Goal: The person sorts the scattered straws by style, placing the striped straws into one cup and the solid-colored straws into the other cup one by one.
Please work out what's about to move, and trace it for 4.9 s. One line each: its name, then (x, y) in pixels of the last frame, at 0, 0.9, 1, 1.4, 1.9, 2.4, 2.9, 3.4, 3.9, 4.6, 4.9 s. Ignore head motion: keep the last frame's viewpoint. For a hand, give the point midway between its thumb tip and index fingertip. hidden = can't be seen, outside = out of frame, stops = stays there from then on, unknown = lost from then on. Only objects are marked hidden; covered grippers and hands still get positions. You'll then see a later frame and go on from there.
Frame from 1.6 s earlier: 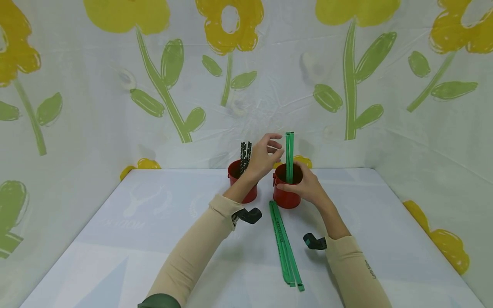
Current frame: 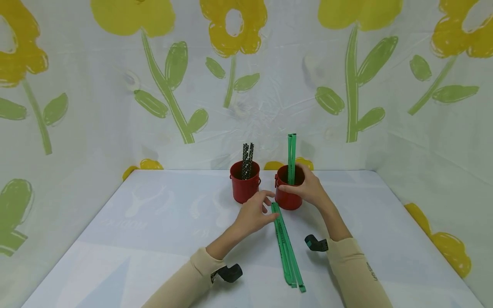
green wrapped straw: (281, 246) (281, 246) (281, 246) (278, 246) (268, 246) (259, 242) (256, 242) (257, 232) (261, 218) (274, 186) (278, 171)
left hand: (276, 206) (280, 220) (279, 220) (278, 220) (272, 221) (269, 221) (267, 221) (266, 215) (266, 200) (274, 174) (278, 165)

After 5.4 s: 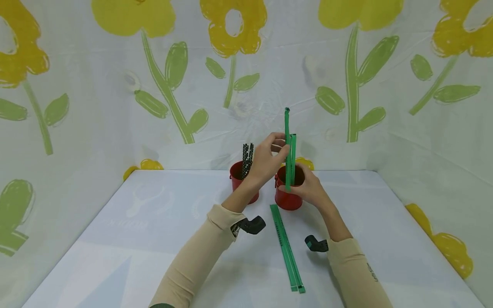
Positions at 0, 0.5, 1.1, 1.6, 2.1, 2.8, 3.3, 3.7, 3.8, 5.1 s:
green wrapped straw: (287, 150) (287, 148) (291, 158) (288, 161) (288, 161) (288, 161) (288, 161) hidden hidden hidden
green wrapped straw: (283, 246) (283, 246) (283, 246) (283, 246) (283, 246) (283, 246) (283, 246) (281, 248) (277, 249) (259, 244)
left hand: (287, 141) (288, 136) (291, 146) (287, 146) (285, 161) (277, 194) (278, 218) (277, 221) (277, 222) (268, 223)

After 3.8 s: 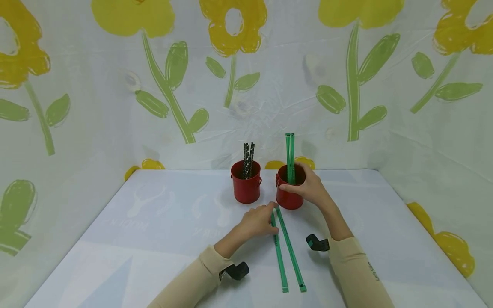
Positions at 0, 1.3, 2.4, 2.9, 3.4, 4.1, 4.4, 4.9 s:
green wrapped straw: (277, 248) (259, 243) (259, 230) (264, 219) (272, 189) (283, 138) (288, 141) (291, 158)
left hand: (277, 221) (269, 222) (271, 215) (272, 203) (276, 174) (281, 124) (287, 126) (289, 133)

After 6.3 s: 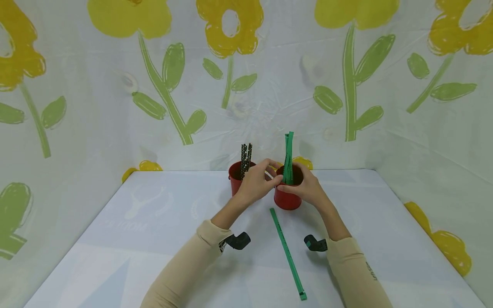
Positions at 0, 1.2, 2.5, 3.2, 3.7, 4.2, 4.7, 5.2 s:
green wrapped straw: (287, 252) (287, 252) (261, 255) (259, 252) (258, 243) (262, 229) (276, 197) (281, 147)
left hand: (279, 173) (283, 222) (278, 229) (275, 226) (273, 213) (274, 204) (275, 169) (278, 125)

